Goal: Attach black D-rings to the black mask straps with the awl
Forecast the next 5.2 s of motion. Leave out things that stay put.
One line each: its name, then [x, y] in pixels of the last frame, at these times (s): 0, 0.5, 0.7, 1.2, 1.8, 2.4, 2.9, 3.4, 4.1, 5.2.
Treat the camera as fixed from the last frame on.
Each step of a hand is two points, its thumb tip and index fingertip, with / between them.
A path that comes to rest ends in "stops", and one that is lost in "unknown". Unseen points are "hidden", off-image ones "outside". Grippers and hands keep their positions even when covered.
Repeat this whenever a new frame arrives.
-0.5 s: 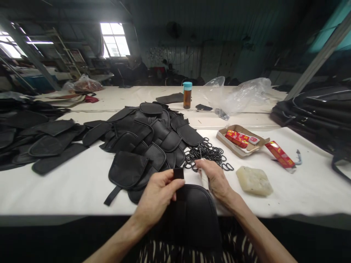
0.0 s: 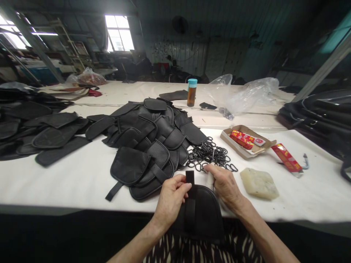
white-handled awl: [213, 178] [243, 168] [214, 188] [204, 194] [218, 186] [213, 197] [221, 186] [210, 239] [211, 225] [209, 220]
black mask with strap: [197, 212] [202, 206] [206, 210] [201, 210] [204, 208] [201, 210] [207, 210] [198, 201] [197, 202] [196, 204]
black D-ring: [204, 168] [231, 155] [208, 169] [201, 176] [200, 173] [199, 179] [200, 182] [192, 208] hidden hidden
left hand: [191, 184]/[193, 186] [200, 180]/[200, 191] [203, 182]/[204, 193] [203, 182]/[203, 193] [199, 181]/[198, 168] [200, 182]/[199, 177] [200, 185]/[201, 180] [195, 190]/[200, 204] [199, 199]/[205, 211] [200, 205]/[207, 216]
right hand: [215, 175]/[205, 174] [237, 162]/[230, 158] [222, 174]/[211, 169] [209, 181]/[200, 179] [211, 176]/[210, 175] [209, 182]/[207, 180] [208, 178]/[215, 178] [207, 217]/[196, 225] [207, 211]/[207, 210] [208, 211]/[209, 212]

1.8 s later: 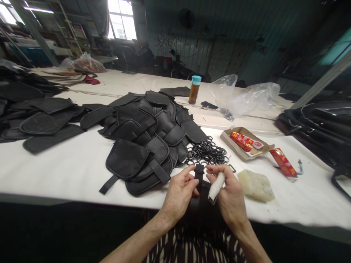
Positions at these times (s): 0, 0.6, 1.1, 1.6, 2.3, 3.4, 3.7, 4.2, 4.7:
white-handled awl: [217, 186] [212, 196] [220, 186] [210, 239] [209, 224] [207, 219] [206, 218] [221, 202] [230, 204]
black mask with strap: [201, 207] [198, 208] [205, 209] [196, 200] [195, 201] [193, 202] [194, 201] [195, 199] [196, 193]
black D-ring: [200, 172] [198, 177] [199, 180] [190, 206] hidden hidden hidden [194, 220] [194, 219]
left hand: [198, 179]/[197, 167] [199, 181]/[199, 175] [200, 184]/[201, 178] [194, 189]/[199, 202] [198, 198]/[203, 210] [199, 204]/[204, 215] [197, 204]/[204, 214] [198, 197]/[205, 207] [198, 194]/[201, 205]
right hand: [210, 176]/[210, 174] [208, 181]/[207, 178] [208, 177]/[215, 178] [207, 217]/[196, 224] [205, 210]/[206, 209] [205, 210]/[206, 211] [204, 209]/[205, 211] [213, 192]/[218, 190] [213, 187]/[222, 190]

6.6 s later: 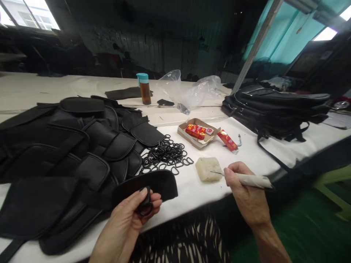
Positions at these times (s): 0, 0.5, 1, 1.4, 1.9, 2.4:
white-handled awl: [247, 180] [229, 174] [237, 193] [197, 201] [185, 201] [179, 222]
black mask with strap: [146, 190] [145, 190] [146, 196] [143, 201] [142, 198] [140, 200]
black D-ring: [145, 210] [145, 209] [147, 212] [145, 217] [143, 217] [142, 216]
left hand: [146, 194]/[151, 193] [146, 195]/[150, 193] [146, 198]/[149, 199] [145, 200]/[151, 202] [144, 202]/[150, 202] [143, 198]/[148, 202]
right hand: [225, 168]/[229, 180] [215, 167]/[219, 176] [221, 180]/[220, 191] [177, 194]/[179, 200] [167, 195]/[169, 202] [157, 217]/[159, 220]

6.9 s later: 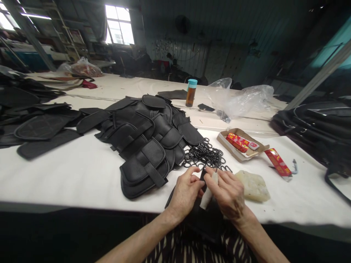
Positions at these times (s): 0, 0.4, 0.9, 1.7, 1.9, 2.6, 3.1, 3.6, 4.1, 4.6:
white-handled awl: [210, 191] [211, 191] [226, 200] [226, 192] [223, 192] [227, 187] [206, 251] [215, 219] [212, 222] [210, 221]
black mask with strap: [199, 212] [201, 212] [203, 210] [204, 212] [202, 211] [200, 195] [196, 203] [197, 202] [197, 203] [197, 205]
black D-ring: [203, 172] [204, 173] [205, 175] [203, 183] [202, 183] [204, 174] [192, 210] hidden hidden hidden
left hand: [203, 183]/[203, 173] [202, 184]/[201, 166] [203, 183]/[203, 172] [204, 184]/[205, 181] [203, 186]/[206, 182] [194, 187]/[201, 208] [195, 193]/[201, 202] [197, 196]/[201, 211] [203, 206]/[205, 222] [203, 205]/[204, 224]
right hand: [209, 179]/[204, 177] [210, 180]/[204, 177] [220, 186]/[214, 180] [214, 182]/[215, 178] [209, 184]/[214, 181] [211, 177]/[216, 174] [206, 231]/[194, 241] [208, 206]/[211, 205] [209, 212]/[209, 212] [210, 214]/[209, 215]

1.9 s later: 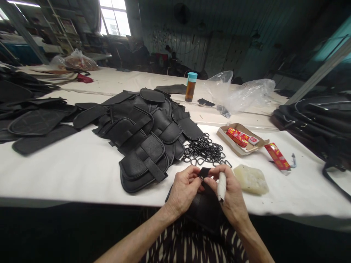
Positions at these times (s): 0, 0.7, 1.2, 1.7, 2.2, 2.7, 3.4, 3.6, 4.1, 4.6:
white-handled awl: [222, 186] [227, 181] [206, 243] [214, 212] [211, 214] [209, 214] [231, 190] [225, 194] [223, 192] [221, 191]
black mask with strap: [202, 205] [200, 189] [196, 196] [197, 196] [197, 197] [196, 199] [199, 194] [196, 194] [194, 192] [192, 190]
black D-ring: [201, 178] [204, 168] [192, 203] hidden hidden hidden hidden [193, 213] [192, 211] [190, 207]
left hand: [203, 180]/[205, 176] [193, 181]/[200, 201] [195, 187]/[200, 196] [196, 190]/[200, 204] [203, 199]/[205, 215] [202, 198]/[203, 217] [201, 190]/[208, 204] [197, 190]/[204, 201] [196, 191]/[201, 202] [195, 188]/[199, 197]
right hand: [209, 178]/[213, 175] [210, 171]/[216, 168] [205, 223]/[194, 233] [207, 199]/[210, 198] [209, 205]/[209, 205] [210, 207]/[208, 208] [211, 179]/[220, 179] [207, 181]/[216, 181] [207, 181]/[212, 181] [203, 178]/[211, 179]

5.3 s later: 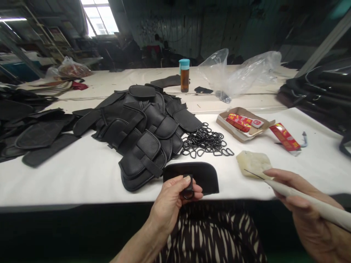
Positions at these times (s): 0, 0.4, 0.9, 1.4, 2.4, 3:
white-handled awl: [307, 202] [333, 191] [291, 175] [272, 180] [232, 189] [236, 218]
black mask with strap: [191, 179] [193, 168] [193, 168] [194, 173] [191, 172] [191, 174]
black D-ring: [188, 195] [192, 183] [192, 183] [194, 187] [192, 188] [188, 186]
left hand: [193, 177]/[195, 184] [194, 174]/[197, 173] [193, 173]/[198, 173] [194, 174]/[199, 177] [191, 175]/[198, 178] [190, 173]/[195, 180]
right hand: [288, 193]/[268, 176] [286, 167]/[284, 177] [267, 162]/[268, 172] unknown

